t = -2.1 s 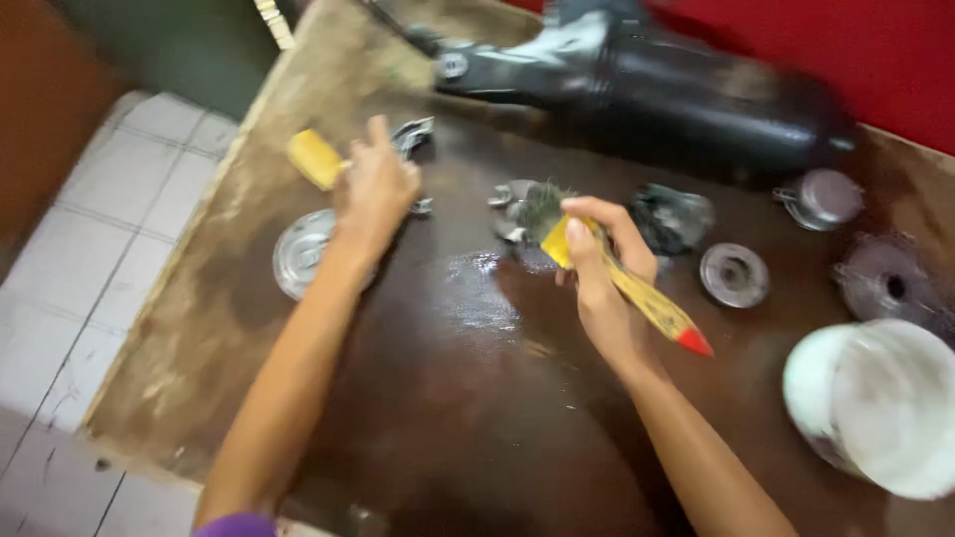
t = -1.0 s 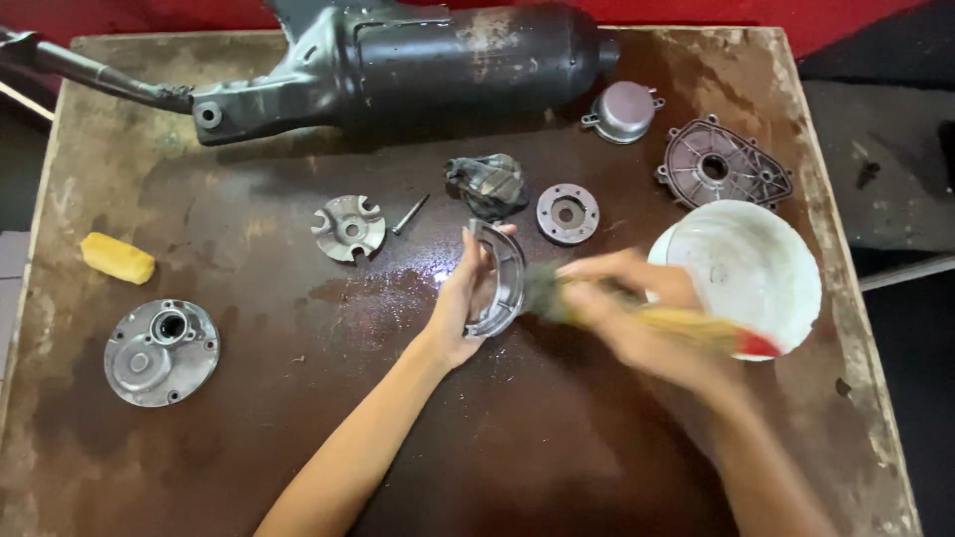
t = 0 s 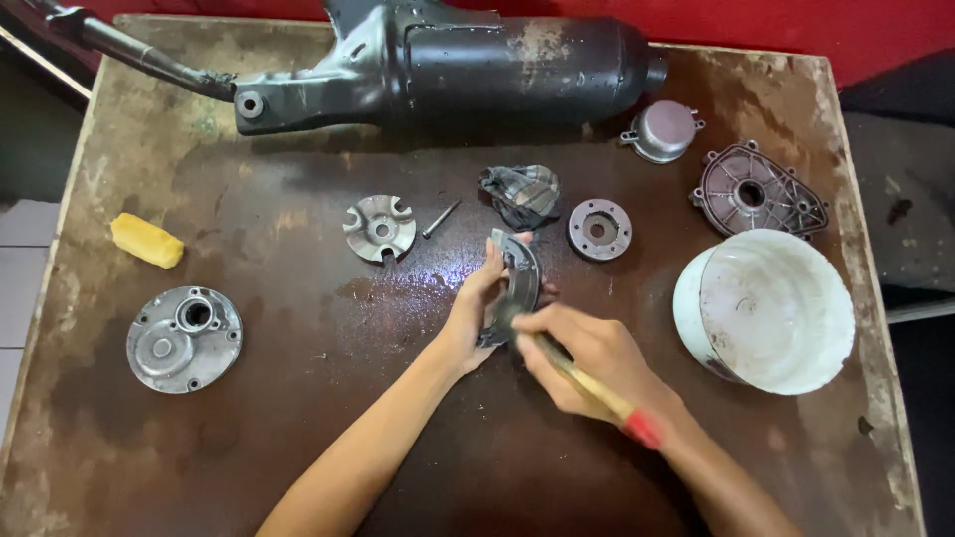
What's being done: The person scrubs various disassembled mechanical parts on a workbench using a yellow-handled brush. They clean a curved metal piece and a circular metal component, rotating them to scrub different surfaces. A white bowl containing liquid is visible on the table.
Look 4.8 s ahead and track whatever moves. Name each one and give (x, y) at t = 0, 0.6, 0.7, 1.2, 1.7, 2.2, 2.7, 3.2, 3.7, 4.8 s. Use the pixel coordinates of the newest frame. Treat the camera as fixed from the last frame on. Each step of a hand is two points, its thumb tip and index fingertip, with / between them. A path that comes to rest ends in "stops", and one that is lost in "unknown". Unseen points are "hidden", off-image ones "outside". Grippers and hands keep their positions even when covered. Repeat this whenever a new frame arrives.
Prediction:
yellow paintbrush with red tip: (582, 379) (614, 335) (583, 353) (582, 326) (592, 352) (591, 360) (585, 359) (509, 457) (443, 526) (589, 321)
curved metal brake shoe: (519, 283) (519, 285) (518, 279) (514, 286) (518, 283) (517, 285) (514, 284) (501, 276) (492, 270) (505, 274)
left hand: (494, 247)/(530, 236) (500, 251)/(533, 237) (495, 242)/(530, 228) (490, 239)/(532, 233) (487, 238)/(528, 226) (486, 241)/(525, 223) (481, 237)/(518, 223) (451, 229)/(494, 207) (439, 225)/(484, 205) (489, 241)/(516, 217)
right hand: (536, 321)/(536, 308) (546, 309)/(547, 292) (543, 312)/(544, 295) (525, 300)/(526, 286) (548, 308)/(552, 294) (550, 307)/(551, 294) (546, 310)/(542, 301) (462, 429)/(456, 422) (407, 529)/(378, 517) (524, 295)/(524, 279)

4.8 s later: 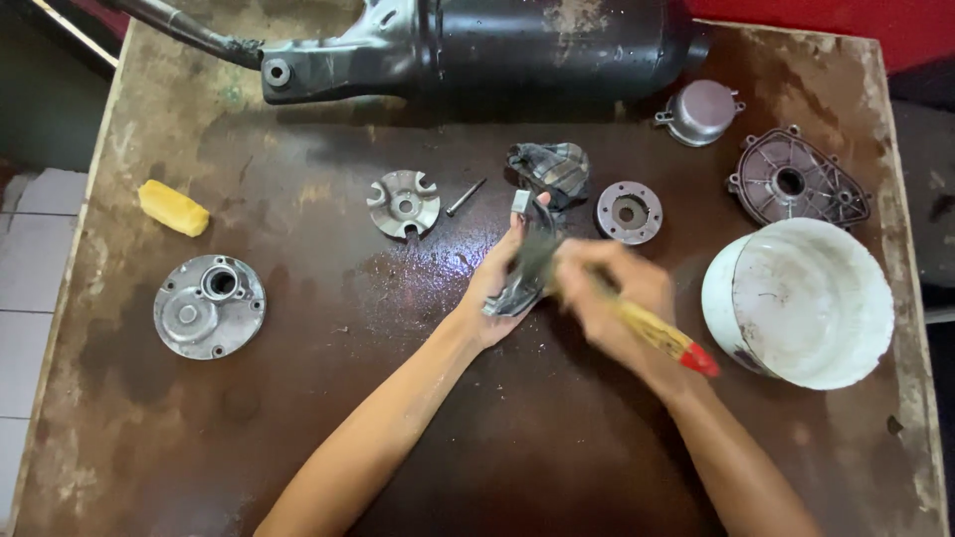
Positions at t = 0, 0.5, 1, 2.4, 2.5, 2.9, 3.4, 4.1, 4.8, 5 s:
yellow paintbrush with red tip: (618, 306) (613, 327) (605, 328) (801, 326) (677, 321) (629, 256) (630, 270) (609, 285) (604, 291) (603, 290)
curved metal brake shoe: (530, 257) (525, 258) (524, 275) (525, 238) (526, 235) (524, 244) (525, 254) stops
left hand: (515, 222)/(543, 198) (508, 225)/(528, 195) (535, 235)/(557, 208) (500, 210)/(547, 204) (499, 211)/(549, 203) (509, 217)/(542, 222) (508, 222)/(550, 225) (511, 223)/(537, 228) (514, 222)/(535, 234) (512, 224)/(526, 247)
right hand: (552, 278)/(551, 261) (553, 295)/(551, 275) (542, 304)/(541, 285) (749, 269)/(745, 254) (619, 294)/(610, 274) (591, 214)/(589, 204) (589, 230)/(586, 217) (567, 260)/(558, 252) (556, 268)/(548, 266) (567, 255)/(559, 251)

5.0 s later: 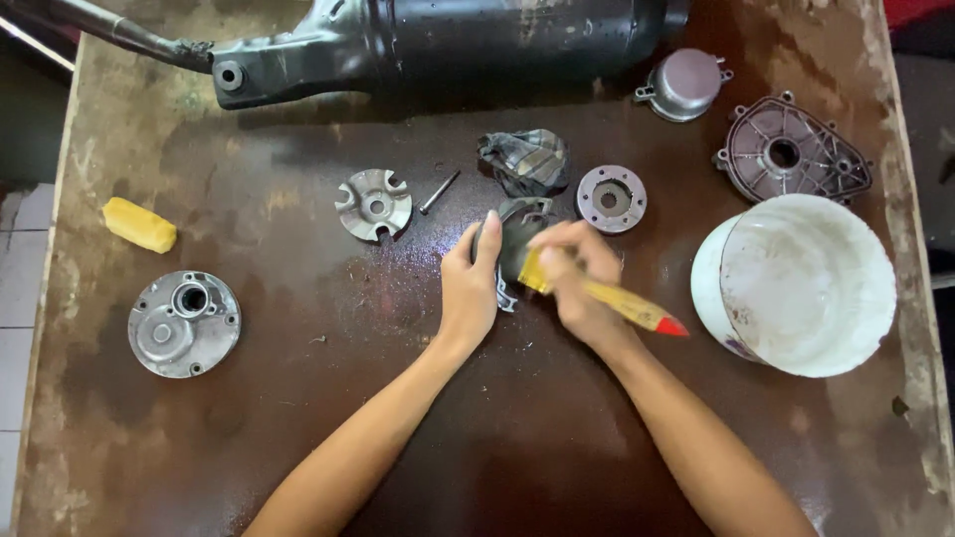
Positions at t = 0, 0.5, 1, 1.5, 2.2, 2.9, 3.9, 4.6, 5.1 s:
yellow paintbrush with red tip: (591, 286) (587, 282) (587, 271) (594, 263) (589, 272) (588, 277) (590, 266) stops
curved metal brake shoe: (503, 249) (499, 244) (494, 243) (493, 243) (495, 238) (494, 238) (488, 237) stops
left hand: (493, 221)/(512, 242) (486, 214)/(503, 238) (479, 208)/(510, 216) (479, 206)/(510, 223) (477, 207)/(507, 226) (475, 206)/(508, 199) (465, 208)/(493, 195) (459, 209)/(498, 212) (460, 208)/(499, 212)
right hand: (551, 251)/(543, 247) (551, 247)/(539, 242) (563, 231)/(549, 222) (569, 226)/(558, 212) (560, 230)/(553, 220) (547, 242)/(539, 239) (554, 232)/(549, 231) (549, 254)/(537, 249) (548, 250)/(535, 244)

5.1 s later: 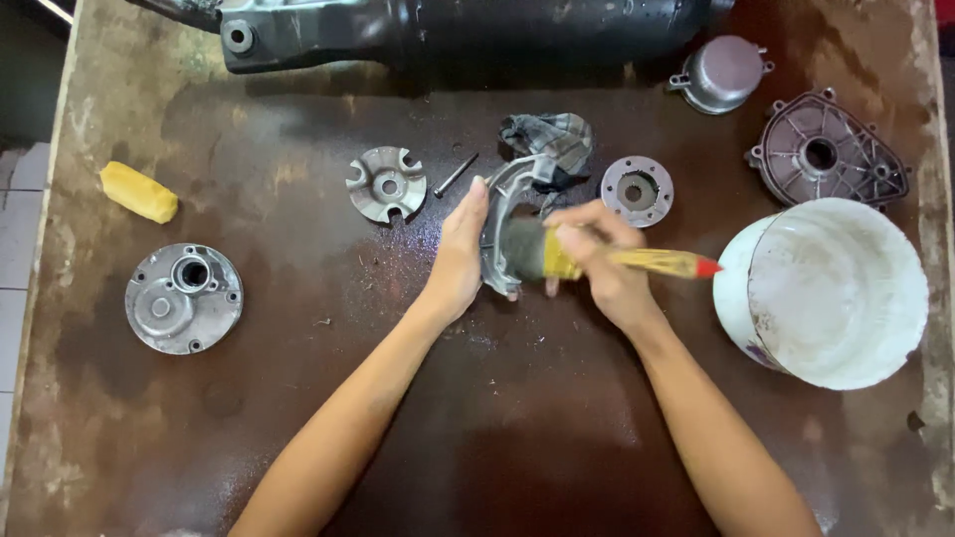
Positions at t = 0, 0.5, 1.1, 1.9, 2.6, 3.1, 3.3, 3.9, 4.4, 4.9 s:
curved metal brake shoe: (498, 221) (501, 223) (511, 225) (514, 227) (515, 229) (513, 226) (511, 224) (519, 224) (510, 222) (506, 230)
left hand: (474, 187)/(514, 193) (484, 189)/(511, 174) (498, 195)/(515, 177) (501, 200)/(516, 174) (496, 202)/(511, 174) (496, 198)/(516, 173) (490, 196)/(513, 173) (500, 197)/(517, 172) (490, 194)/(514, 172) (494, 193)/(524, 174)
right hand: (566, 235)/(553, 228) (562, 236)/(552, 224) (586, 211)/(583, 194) (586, 212)/(588, 194) (579, 215)/(581, 200) (581, 219)/(572, 211) (550, 244)/(546, 228) (577, 219)/(578, 199) (578, 215)/(563, 200) (585, 224)/(568, 225)

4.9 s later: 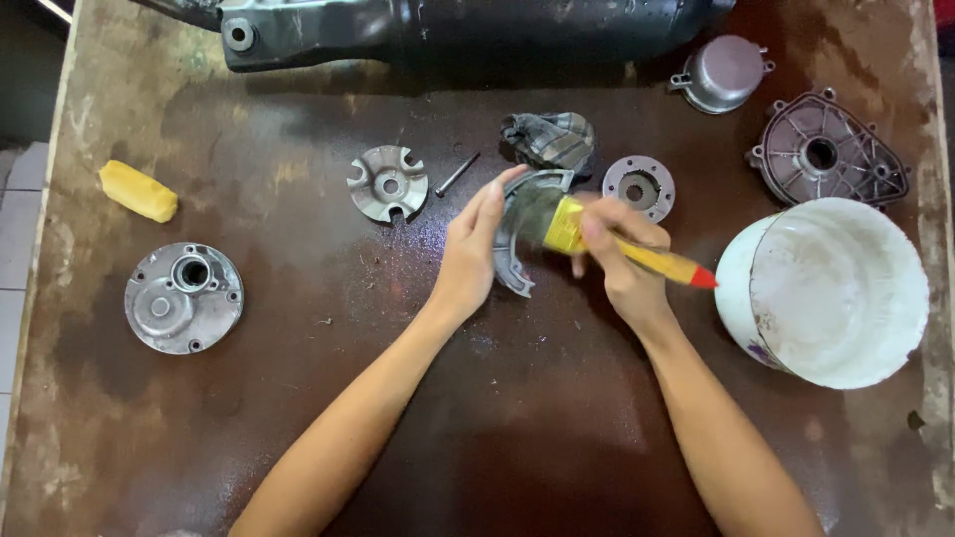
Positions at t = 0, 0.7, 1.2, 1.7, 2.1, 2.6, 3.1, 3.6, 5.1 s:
yellow paintbrush with red tip: (612, 245) (628, 233) (605, 254) (609, 255) (599, 267) (598, 271) (596, 276) (596, 274) (282, 181)
curved metal brake shoe: (507, 227) (513, 224) (508, 223) (500, 218) (498, 218) (498, 222) (499, 220) (502, 221) (247, 166)
left hand: (495, 189)/(525, 171) (501, 194)/(520, 174) (491, 192)/(517, 175) (478, 186)/(511, 168) (476, 187)/(503, 172) (481, 188)/(513, 184) (487, 188)/(528, 186) (488, 184)/(528, 185) (221, 150)/(211, 158)
right hand: (586, 222)/(569, 222) (594, 223)/(573, 208) (567, 233)/(547, 222) (579, 230)/(557, 221) (563, 244)/(552, 232) (556, 256)/(545, 238) (556, 260)/(552, 244) (555, 262)/(546, 240) (251, 180)/(260, 151)

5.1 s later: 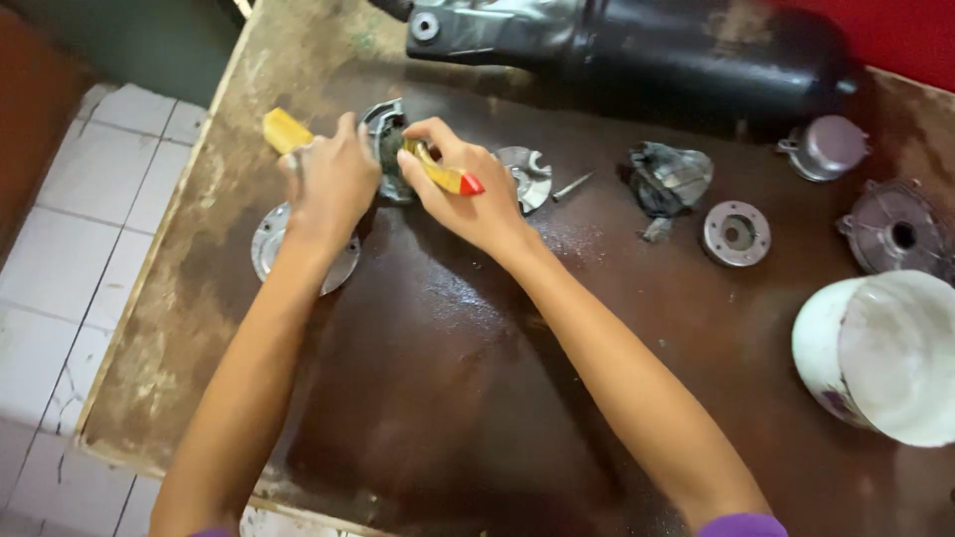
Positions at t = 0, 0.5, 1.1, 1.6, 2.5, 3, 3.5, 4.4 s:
yellow paintbrush with red tip: (427, 164) (886, 249) (945, 203) outside (796, 300) (732, 289) (711, 304) (726, 297)
round metal cap with two tabs: (828, 148) (828, 148) (836, 156) (866, 151) (654, 255) (622, 242) (611, 235) (610, 244)
left hand: (363, 131)/(348, 137) (771, 203)/(770, 178) (817, 206)/(872, 133) (863, 185)/(892, 172) (637, 216)/(670, 218) (591, 207)/(628, 206) (577, 197)/(624, 199) (566, 208)/(607, 206)
right hand: (406, 157)/(414, 135) (859, 213)/(860, 200) (923, 187)/(934, 177) outside (771, 251)/(768, 242) (725, 254)/(707, 250) (722, 265)/(704, 266) (682, 250)/(697, 245)

